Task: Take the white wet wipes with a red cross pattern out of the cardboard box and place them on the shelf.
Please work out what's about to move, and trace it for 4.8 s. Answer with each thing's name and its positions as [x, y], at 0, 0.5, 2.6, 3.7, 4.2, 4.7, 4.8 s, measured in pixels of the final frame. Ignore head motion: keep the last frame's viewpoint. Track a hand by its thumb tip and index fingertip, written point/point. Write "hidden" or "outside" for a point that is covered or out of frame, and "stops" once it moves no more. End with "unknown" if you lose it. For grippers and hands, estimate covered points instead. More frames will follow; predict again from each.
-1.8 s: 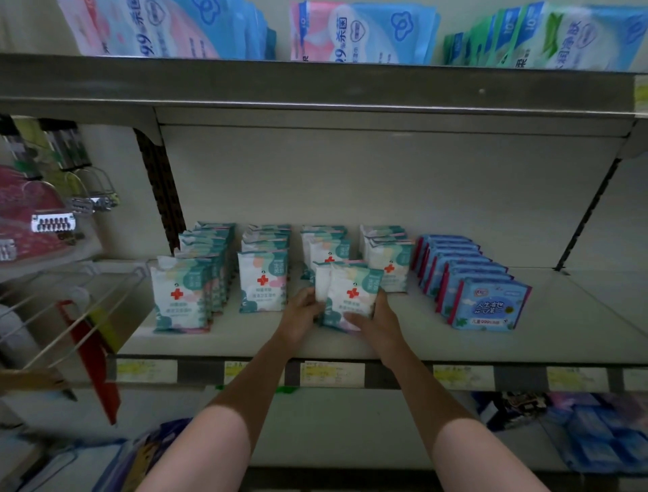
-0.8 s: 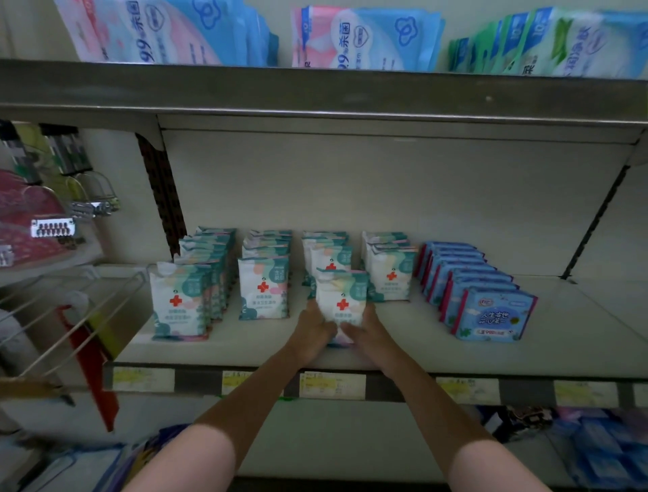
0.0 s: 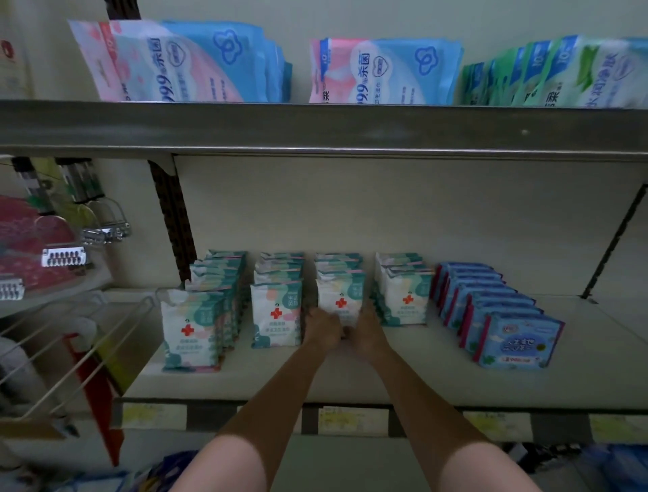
white wet wipes pack with red cross: hidden hidden hidden [378, 396] [317, 349] [308, 348] [314, 345]
white wet wipes pack with red cross: hidden hidden outside [440, 447] [369, 349] [363, 351] [363, 351]
left hand: [335, 317]/[319, 309] [384, 345]/[367, 333] outside [372, 413]/[377, 382] [306, 359]/[295, 326] [309, 371]/[295, 333] [326, 376]/[298, 330]
right hand: [342, 320]/[352, 301] [398, 348]/[407, 340] outside [431, 467]/[452, 449] [366, 364]/[376, 335] [372, 367]/[376, 341] [370, 369]/[375, 339]

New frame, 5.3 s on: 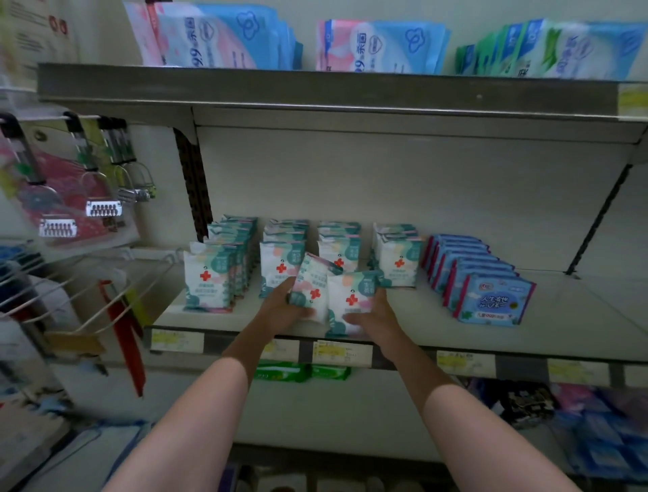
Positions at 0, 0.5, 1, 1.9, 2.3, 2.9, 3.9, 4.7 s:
white wet wipes pack with red cross: [314, 288] [281, 273] hidden hidden hidden hidden hidden hidden
white wet wipes pack with red cross: [351, 302] [320, 267] [302, 294] [274, 283] [259, 277] hidden hidden hidden
left hand: [316, 311]/[303, 279] [288, 246]/[286, 240] [303, 299]/[291, 288] [276, 260]/[252, 231] [300, 254]/[291, 229] [582, 425]/[599, 417] outside outside
right hand: [342, 317]/[361, 293] [322, 268]/[320, 257] [299, 304]/[313, 280] [263, 313]/[297, 279] [282, 297]/[319, 281] [584, 461]/[589, 458] outside outside

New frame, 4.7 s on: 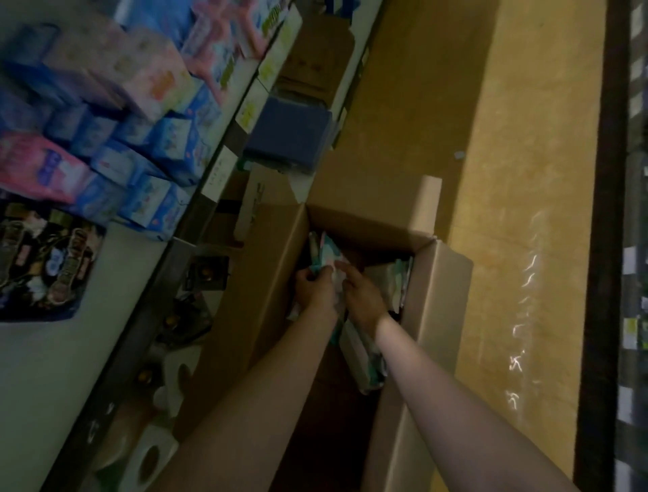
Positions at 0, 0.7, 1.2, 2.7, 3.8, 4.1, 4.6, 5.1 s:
white wet wipes pack with red cross: [332, 266] [214, 340] hidden hidden hidden hidden hidden hidden
left hand: [329, 265]/[313, 269] [197, 332]/[214, 312] unknown
right hand: [346, 280]/[332, 262] [180, 374]/[230, 260] unknown

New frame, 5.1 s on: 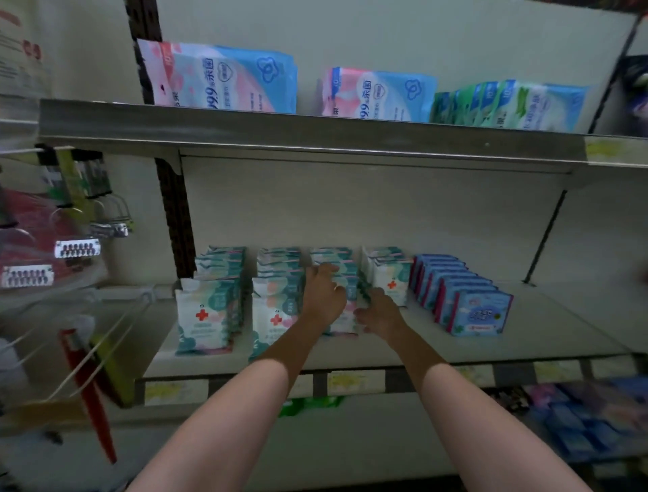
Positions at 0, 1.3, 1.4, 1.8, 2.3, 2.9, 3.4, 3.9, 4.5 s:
white wet wipes pack with red cross: hidden hidden hidden hidden hidden outside outside outside [402, 484]
white wet wipes pack with red cross: hidden outside outside outside outside outside outside outside [391, 382]
left hand: [335, 289]/[337, 270] outside outside outside outside outside outside outside/[481, 487] [412, 462]/[404, 390]
right hand: [355, 312]/[362, 297] outside outside outside outside outside outside [567, 488]/[576, 459] [401, 366]/[408, 348]

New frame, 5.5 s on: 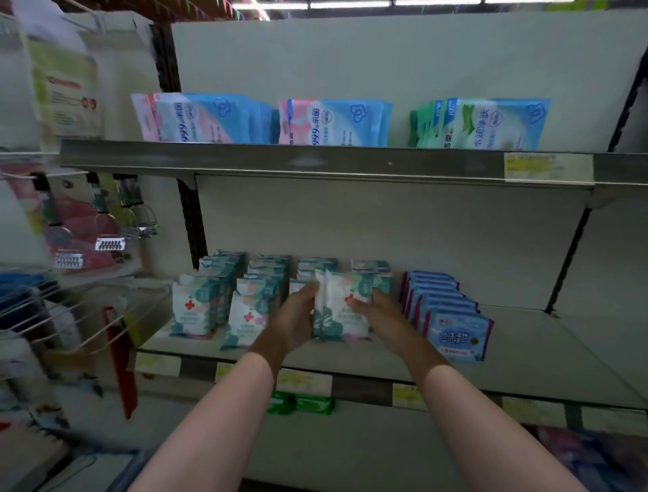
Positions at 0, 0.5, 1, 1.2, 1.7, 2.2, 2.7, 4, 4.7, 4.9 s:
white wet wipes pack with red cross: [320, 304] [315, 286] hidden hidden hidden hidden hidden hidden hidden hidden
white wet wipes pack with red cross: [347, 305] [373, 287] [355, 287] [370, 313] [374, 305] stops
left hand: [322, 284]/[335, 288] [299, 277]/[306, 272] [348, 273]/[361, 281] [363, 311]/[357, 294] [366, 302]/[346, 281] [445, 330]/[465, 327] outside outside outside outside
right hand: [347, 298]/[347, 294] [374, 278]/[381, 272] [356, 281]/[366, 269] [369, 309]/[376, 305] [382, 316]/[389, 308] [476, 347]/[463, 341] outside outside outside outside

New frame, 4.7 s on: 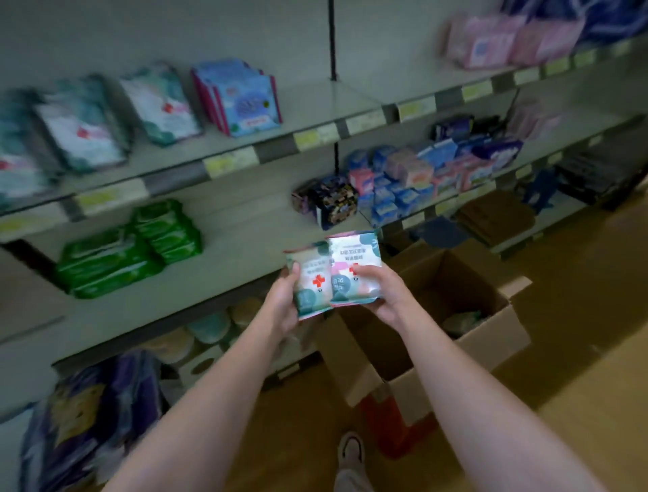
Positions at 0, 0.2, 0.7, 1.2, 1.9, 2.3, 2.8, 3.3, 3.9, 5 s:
white wet wipes pack with red cross: [311, 280] [264, 264] [12, 230] hidden hidden hidden hidden hidden hidden hidden
white wet wipes pack with red cross: [354, 269] [316, 253] [23, 217] [19, 217] [49, 112] [46, 122] [69, 140] [66, 140] hidden hidden
left hand: [300, 266]/[315, 268] [245, 243]/[259, 240] outside/[51, 177] [14, 237]/[27, 207] [77, 132]/[69, 124] [60, 133]/[42, 131] [50, 121]/[19, 107] [183, 108]/[190, 110] [422, 238]/[415, 242] [430, 339]/[431, 346]
right hand: [348, 272]/[350, 260] [310, 256]/[312, 236] [56, 235]/[51, 217] [37, 214]/outside [35, 118]/[55, 111] [38, 129]/[61, 122] [86, 151]/[103, 135] [210, 140]/[207, 136] [425, 235]/[422, 238] [431, 324]/[443, 314]

